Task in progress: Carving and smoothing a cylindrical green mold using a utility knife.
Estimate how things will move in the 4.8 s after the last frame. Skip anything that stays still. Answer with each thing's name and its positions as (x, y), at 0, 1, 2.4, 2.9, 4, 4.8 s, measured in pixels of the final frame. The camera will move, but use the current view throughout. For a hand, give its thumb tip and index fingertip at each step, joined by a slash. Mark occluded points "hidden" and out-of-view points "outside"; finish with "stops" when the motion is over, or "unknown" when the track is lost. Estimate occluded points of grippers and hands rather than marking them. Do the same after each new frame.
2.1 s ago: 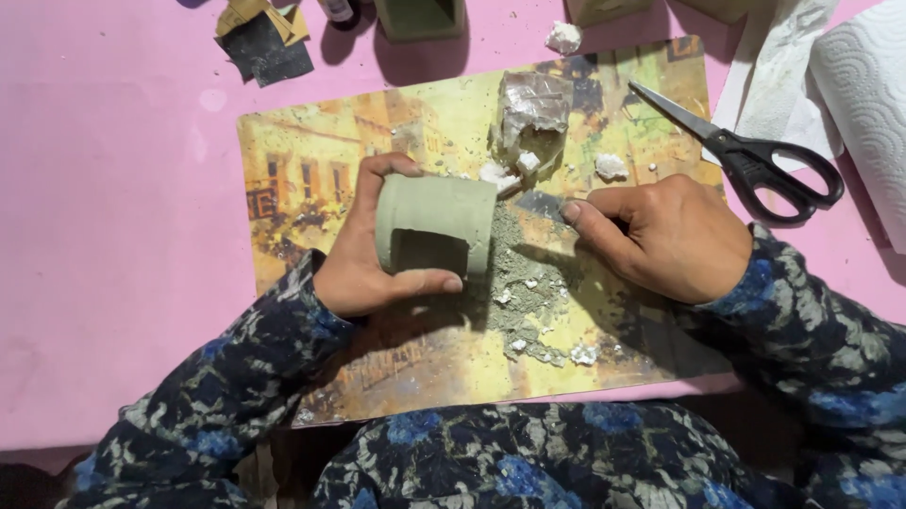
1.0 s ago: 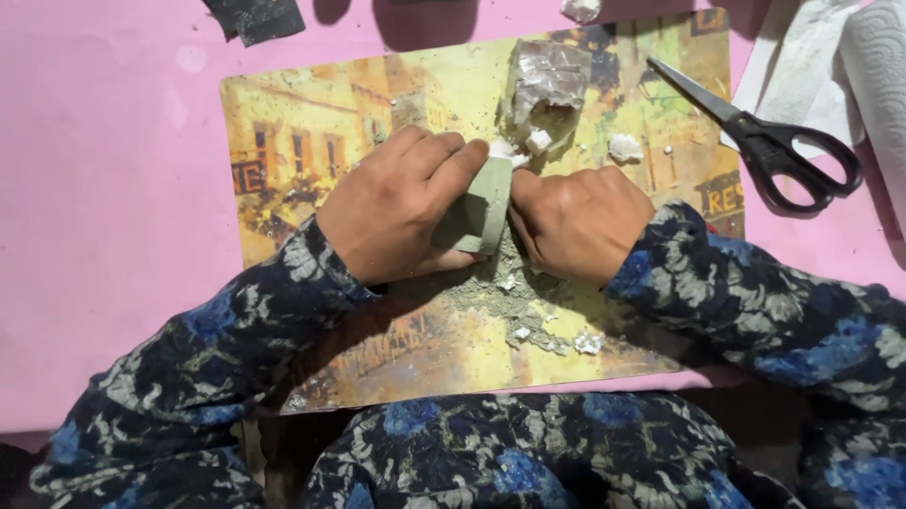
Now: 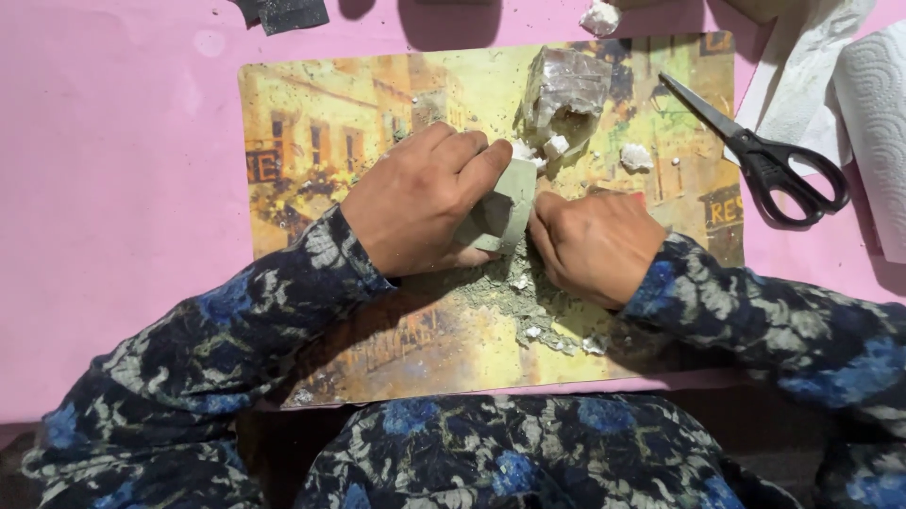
red utility knife: hidden (597, 225) (593, 240) (602, 229) (600, 229) (597, 245)
left hand: (488, 255)/(504, 146) (486, 265)/(503, 144) (487, 267)/(501, 148) stops
right hand: (529, 222)/(551, 224) (532, 227)/(552, 231) (537, 225)/(562, 240) (564, 218)/(588, 232) (558, 218)/(586, 238) (552, 231)/(573, 248)

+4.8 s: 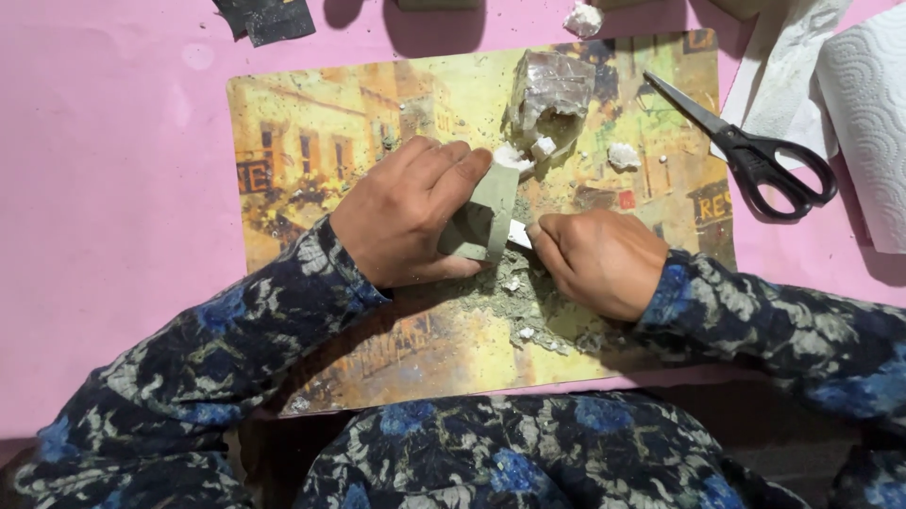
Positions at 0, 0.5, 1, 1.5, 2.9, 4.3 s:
right hand: (534, 234)/(557, 250) (508, 235)/(528, 251) (519, 231)/(547, 252) (526, 227)/(557, 246) (513, 238)/(543, 257) (504, 224)/(532, 243)

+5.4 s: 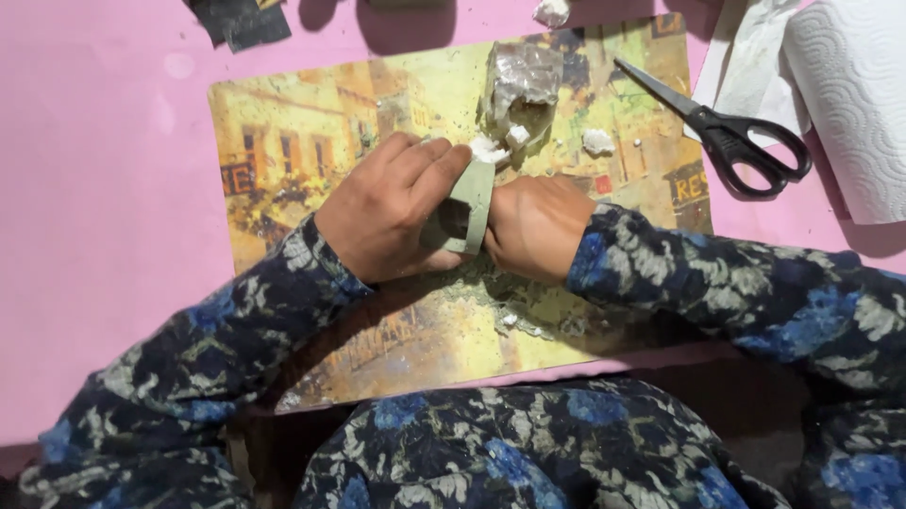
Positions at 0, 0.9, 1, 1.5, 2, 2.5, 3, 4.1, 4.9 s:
right hand: (483, 224)/(494, 223) (493, 219)/(520, 234) (489, 216)/(520, 233) (498, 210)/(513, 217) (490, 217)/(515, 222) (495, 220)/(522, 220) (496, 214)/(519, 202) (499, 224)/(531, 237) (493, 226)/(517, 231)

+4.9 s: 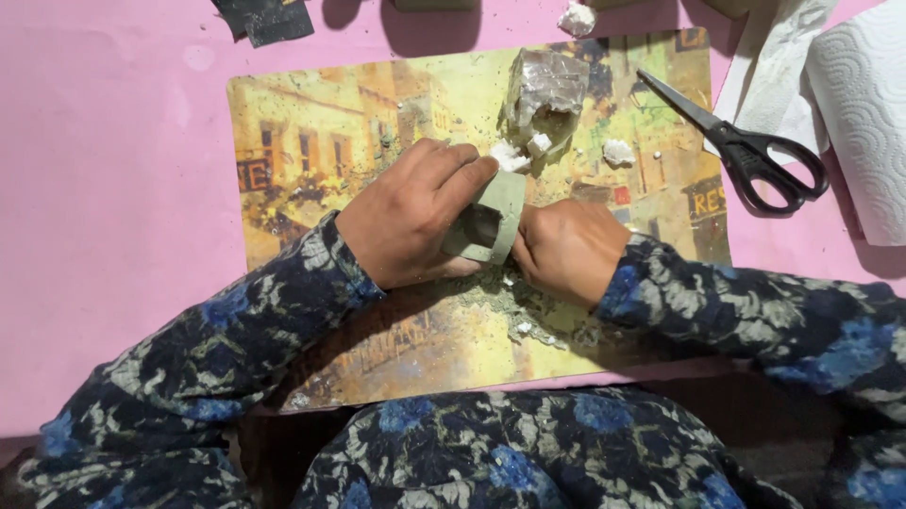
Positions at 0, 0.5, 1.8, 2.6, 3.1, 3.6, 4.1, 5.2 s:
right hand: (509, 231)/(532, 237) (517, 221)/(539, 246) (514, 228)/(542, 244) (513, 226)/(536, 220) (506, 227)/(532, 235) (511, 224)/(540, 231) (515, 229)/(542, 243) (515, 226)/(544, 255)

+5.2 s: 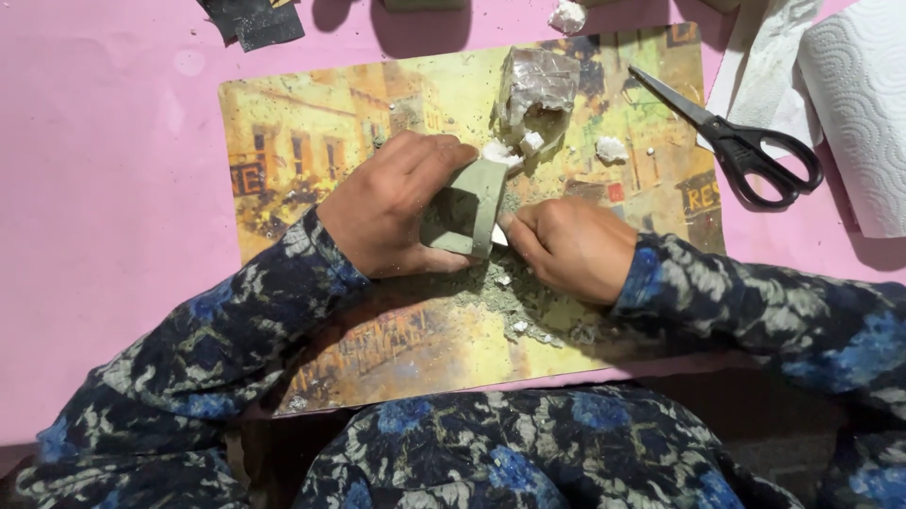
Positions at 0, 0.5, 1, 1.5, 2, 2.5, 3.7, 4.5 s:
green cylindrical mold: (463, 209) (465, 210) (465, 208) (463, 206) (468, 212) (471, 212) (469, 216) (444, 188)
red utility knife: (563, 247) (563, 248) (562, 247) (561, 240) hidden hidden hidden (677, 243)
left hand: (459, 274)/(471, 156) (458, 272)/(473, 156) (459, 273)/(472, 156) (460, 265)/(473, 153) (461, 274)/(471, 155) (460, 274)/(473, 155) (454, 275)/(476, 161) (478, 241)/(533, 230)
right hand: (506, 221)/(536, 250) (504, 228)/(530, 255) (505, 225)/(540, 258) (504, 217)/(532, 241) (499, 222)/(524, 232) (503, 221)/(525, 231) (499, 231)/(522, 252) (563, 241)/(595, 237)

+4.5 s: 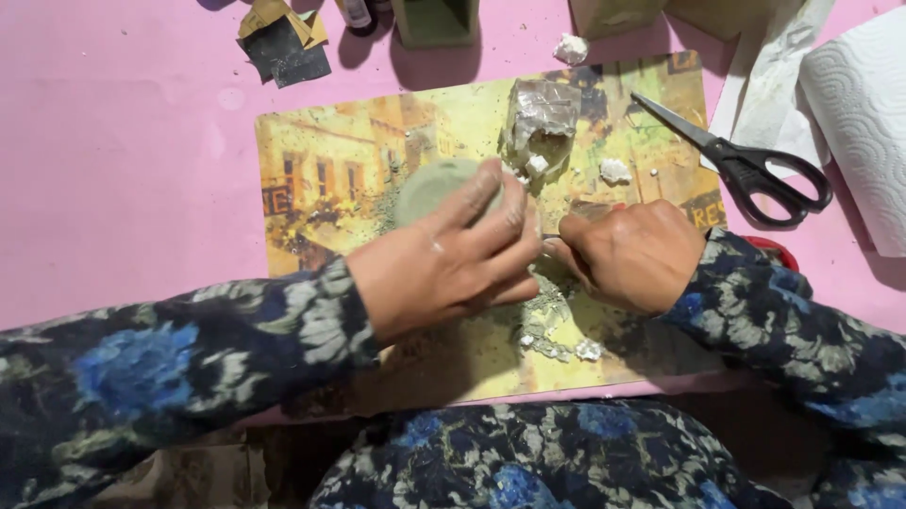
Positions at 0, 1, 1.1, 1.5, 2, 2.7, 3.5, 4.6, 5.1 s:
green cylindrical mold: (439, 198) (444, 254) (455, 255) (433, 234) (456, 240) (449, 238) (481, 243) (468, 249) (447, 251)
red utility knife: (665, 249) (674, 209) (669, 202) (639, 193) stops
left hand: (472, 248)/(524, 237) (440, 313)/(439, 189) (451, 311)/(447, 213) (441, 283)/(413, 174) (450, 297)/(446, 191) (445, 294)/(429, 192) (481, 305)/(487, 211) (476, 304)/(452, 196) (436, 313)/(429, 191)
right hand: (557, 249)/(589, 245) (524, 252)/(574, 217) (534, 214)/(574, 207) (533, 249)/(524, 226) (513, 292)/(444, 256) (557, 274)/(507, 259) (607, 124)/(467, 180) (484, 267)/(459, 197) (520, 256)/(484, 210)

